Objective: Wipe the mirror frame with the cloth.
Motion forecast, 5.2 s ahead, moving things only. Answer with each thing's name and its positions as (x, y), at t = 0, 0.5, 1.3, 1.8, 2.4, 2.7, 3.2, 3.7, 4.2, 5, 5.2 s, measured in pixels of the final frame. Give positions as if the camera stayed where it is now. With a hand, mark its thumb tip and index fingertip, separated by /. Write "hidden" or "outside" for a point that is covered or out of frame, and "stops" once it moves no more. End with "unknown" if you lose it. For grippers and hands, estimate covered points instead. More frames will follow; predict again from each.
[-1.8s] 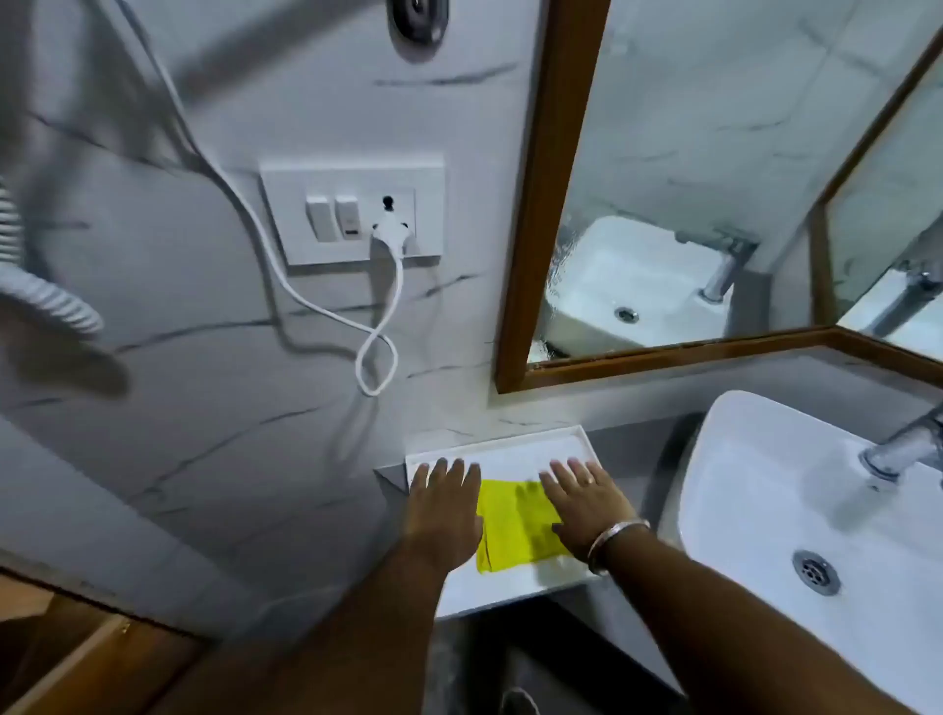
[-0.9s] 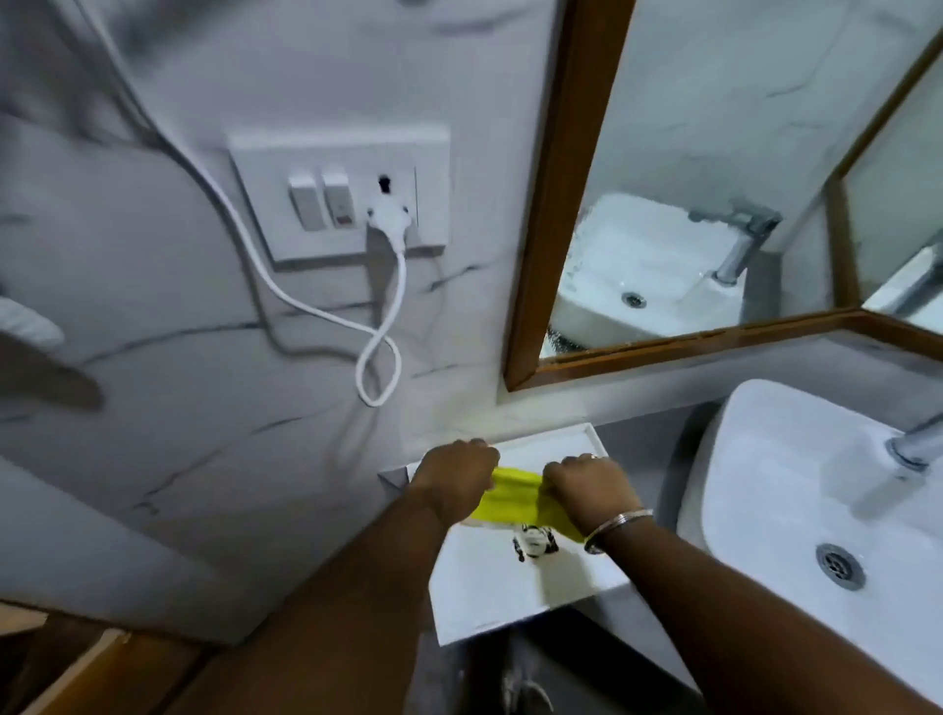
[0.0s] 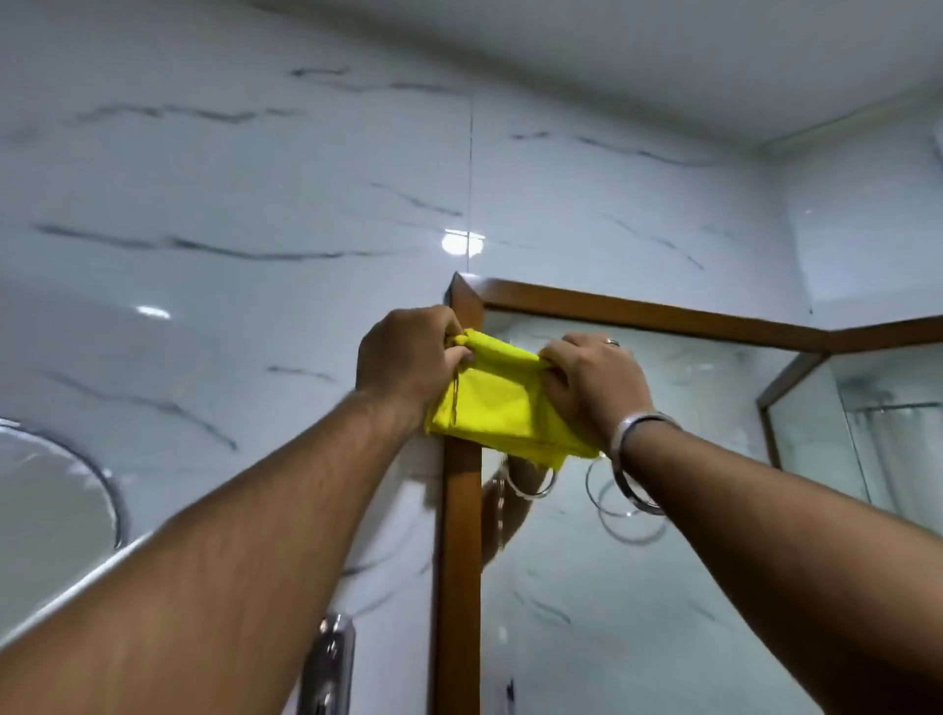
yellow cloth: (502, 401) (480, 359) (471, 379) (468, 437) (482, 432) (487, 353) (482, 481) outside (490, 384) outside outside
left hand: (476, 353)/(458, 340) (427, 350)/(393, 294) (420, 411)/(400, 340) (418, 411)/(398, 341) (415, 414)/(398, 347) (413, 416)/(396, 349) (409, 522)/(391, 440) (409, 523)/(391, 441) (408, 521)/(391, 443) outside outside
right hand: (546, 378)/(542, 365) (486, 397)/(496, 322) (483, 393)/(495, 342) (476, 450)/(488, 395) (501, 432)/(495, 394) (492, 367)/(497, 306) (492, 494)/(498, 427) outside (495, 403)/(494, 341) outside/(500, 664) outside

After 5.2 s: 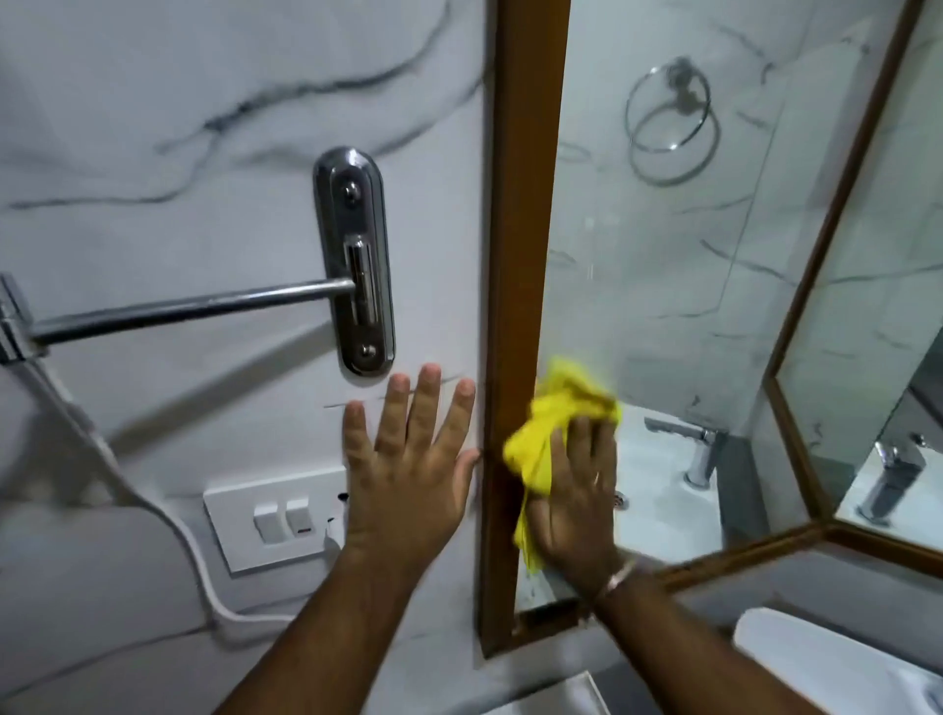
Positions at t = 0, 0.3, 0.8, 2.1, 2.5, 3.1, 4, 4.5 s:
yellow cloth: (548, 450) (531, 553) (543, 541) (683, 537) (716, 529) (763, 519) outside outside
left hand: (472, 444)/(456, 378) (475, 444)/(457, 377) (476, 447)/(459, 380) (511, 440)/(470, 370) (514, 442)/(473, 373) (509, 447)/(470, 380) (465, 384)/(453, 297) (459, 381)/(448, 296)
right hand: (534, 476)/(551, 416) (523, 577)/(528, 538) (521, 578)/(565, 515) (696, 520)/(717, 527) unknown

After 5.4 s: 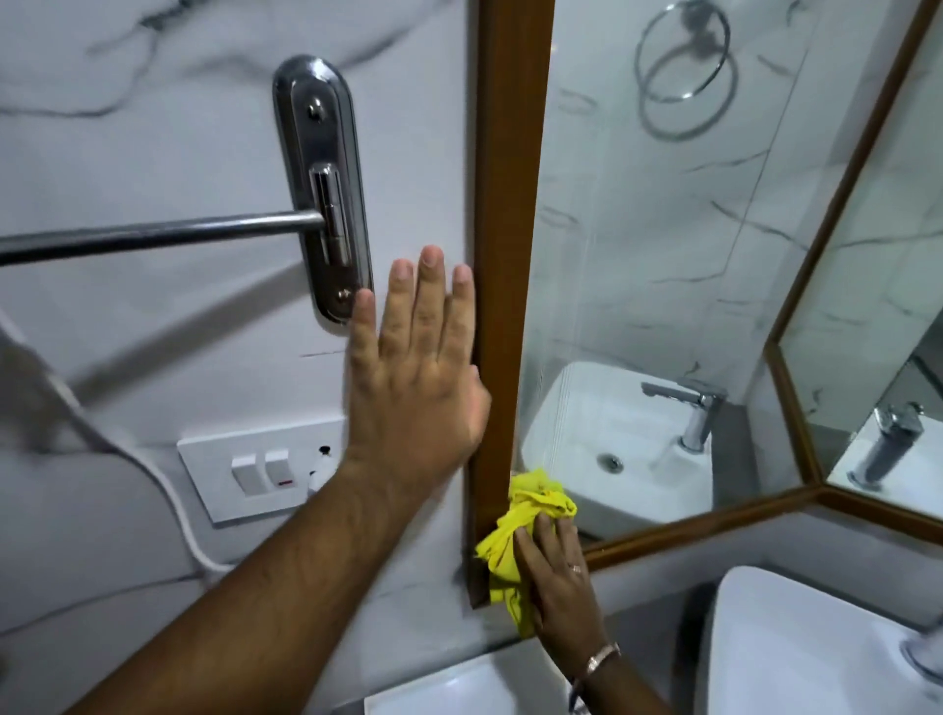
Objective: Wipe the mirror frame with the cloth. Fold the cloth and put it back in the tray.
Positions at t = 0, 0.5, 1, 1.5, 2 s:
yellow cloth: (519, 540) (530, 551) outside outside outside
left hand: (461, 365)/(452, 266) (479, 555)/(511, 483) outside outside outside
right hand: (528, 561)/(519, 521) (526, 579)/(560, 585) outside/(552, 713) outside outside

